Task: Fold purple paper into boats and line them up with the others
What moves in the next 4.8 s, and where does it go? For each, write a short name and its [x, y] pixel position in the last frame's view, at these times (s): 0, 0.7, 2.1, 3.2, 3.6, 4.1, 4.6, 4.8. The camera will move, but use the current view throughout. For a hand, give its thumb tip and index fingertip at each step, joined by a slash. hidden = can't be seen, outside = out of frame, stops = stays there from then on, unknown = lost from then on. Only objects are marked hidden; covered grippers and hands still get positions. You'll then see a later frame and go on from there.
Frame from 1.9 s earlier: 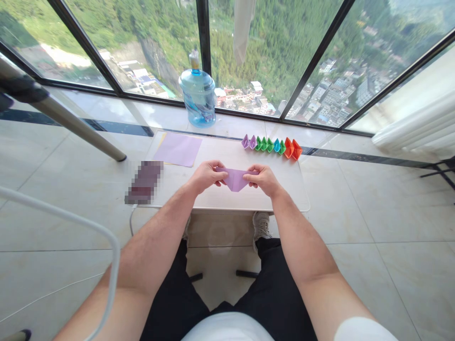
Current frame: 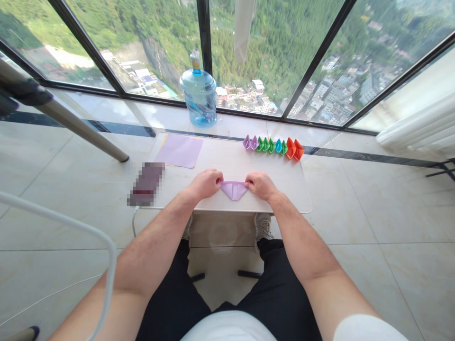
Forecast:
left hand: [219, 182]/[223, 184] [230, 183]/[233, 185] [223, 187]/[228, 188] [233, 190]/[233, 186] [230, 191]/[223, 185] [229, 190]/[219, 184] [236, 195]/[239, 185] [236, 196]/[237, 185]
right hand: [245, 184]/[245, 185] [241, 185]/[240, 185] [243, 187]/[241, 189] [245, 187]/[242, 188] [246, 189]/[243, 188] [248, 189]/[254, 187] [238, 193]/[236, 188] [238, 195]/[236, 188]

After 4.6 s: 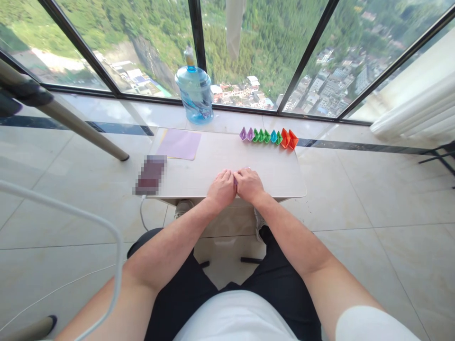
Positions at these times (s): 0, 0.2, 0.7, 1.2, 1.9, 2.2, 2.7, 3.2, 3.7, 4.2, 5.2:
folded purple paper: [235, 180] [234, 177] [238, 177] [237, 173] [235, 173] [235, 171] [226, 163] [232, 163] [236, 168] stops
left hand: [235, 184]/[236, 174] [235, 184]/[235, 174] [235, 185]/[236, 174] [237, 180]/[237, 172] [236, 178]/[237, 170] [236, 173]/[237, 169] [226, 156]/[222, 154] [227, 156]/[221, 156] [230, 163]/[223, 161] [229, 163]/[225, 161] [225, 160]/[221, 162]
right hand: [236, 181]/[234, 177] [237, 183]/[234, 178] [242, 176]/[247, 175] [247, 172]/[245, 170] [244, 173]/[245, 175] [239, 167]/[240, 168] [236, 163]/[238, 165] [243, 161]/[244, 164] [243, 163]/[247, 165] [242, 164]/[240, 161] [248, 164]/[243, 163]

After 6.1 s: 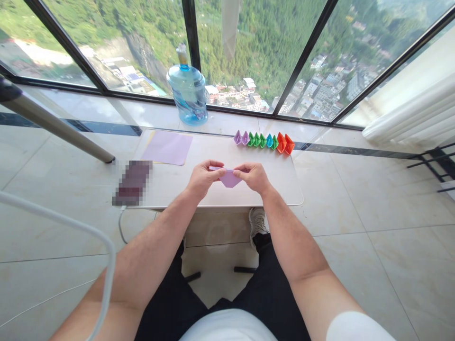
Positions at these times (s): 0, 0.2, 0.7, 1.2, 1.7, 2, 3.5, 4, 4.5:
folded purple paper: [229, 178] [229, 179] [230, 180] [228, 180] [227, 178] [227, 178] [215, 170] stops
left hand: [228, 170]/[222, 166] [231, 172]/[225, 170] [232, 174]/[226, 167] [233, 173]/[225, 169] [225, 167]/[219, 169] stops
right hand: [233, 172]/[232, 172] [232, 174]/[232, 173] [231, 174]/[231, 177] [229, 175]/[229, 178] [229, 174]/[230, 178] [229, 174]/[230, 178] [228, 174]/[228, 169] [230, 169]/[225, 167] [222, 171]/[227, 163]

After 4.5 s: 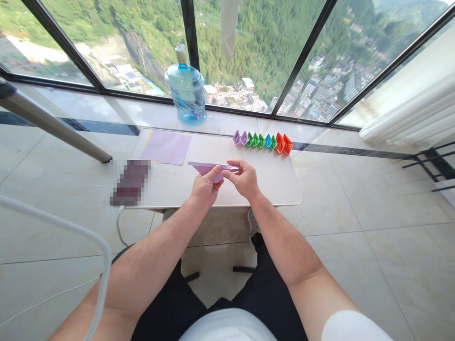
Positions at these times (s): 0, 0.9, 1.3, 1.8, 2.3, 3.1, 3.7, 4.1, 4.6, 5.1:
left hand: [222, 166]/[216, 164] [220, 166]/[215, 166] [221, 167]/[216, 164] [223, 166]/[216, 164] [223, 167]/[217, 165] [229, 171]/[225, 169] [223, 165]/[217, 165] [221, 161]/[212, 162] [212, 155]/[207, 160] [206, 153]/[201, 156]
right hand: [221, 171]/[226, 163] [230, 169]/[225, 167] [220, 172]/[224, 161] [224, 168]/[226, 166] [226, 168]/[228, 169] [227, 172]/[229, 175] [227, 173]/[228, 178] [225, 175]/[225, 176] [222, 176]/[224, 179] [226, 171]/[228, 178]

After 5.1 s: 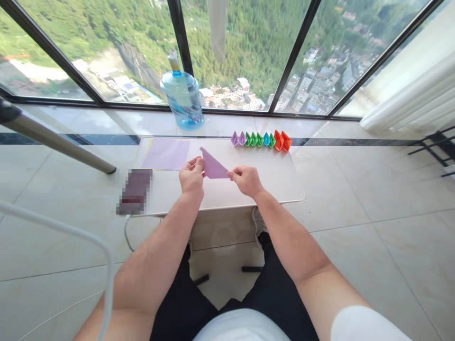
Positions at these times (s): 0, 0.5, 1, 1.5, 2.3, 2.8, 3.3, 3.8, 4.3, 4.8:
folded purple paper: [213, 167] [219, 164] [220, 166] [221, 166] [222, 166] [225, 164] [226, 178] [222, 173] [225, 169] [226, 170]
left hand: [205, 156]/[201, 160] [225, 167]/[217, 162] [226, 170]/[219, 161] [226, 170]/[220, 162] [227, 170]/[220, 161] [229, 173]/[222, 162] [224, 177]/[226, 169] [222, 174]/[219, 161] [218, 173]/[218, 159] [223, 167]/[220, 156]
right hand: [226, 173]/[229, 179] [221, 175]/[222, 176] [222, 174]/[223, 174] [222, 174]/[224, 174] [223, 175]/[224, 174] [228, 173]/[225, 165] [229, 174]/[227, 172] [234, 174]/[222, 163] [238, 171]/[227, 160] [237, 172]/[226, 160]

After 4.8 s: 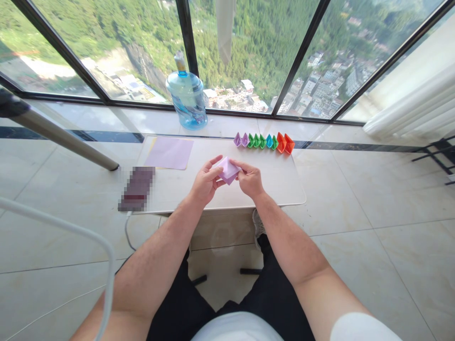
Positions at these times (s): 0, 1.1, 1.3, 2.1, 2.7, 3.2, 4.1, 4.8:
left hand: [225, 167]/[223, 156] [227, 172]/[222, 156] [223, 170]/[221, 160] [230, 170]/[223, 166] [230, 171]/[228, 169] stops
right hand: [239, 172]/[229, 160] [230, 177]/[228, 157] [232, 177]/[224, 164] [230, 169]/[228, 169] stops

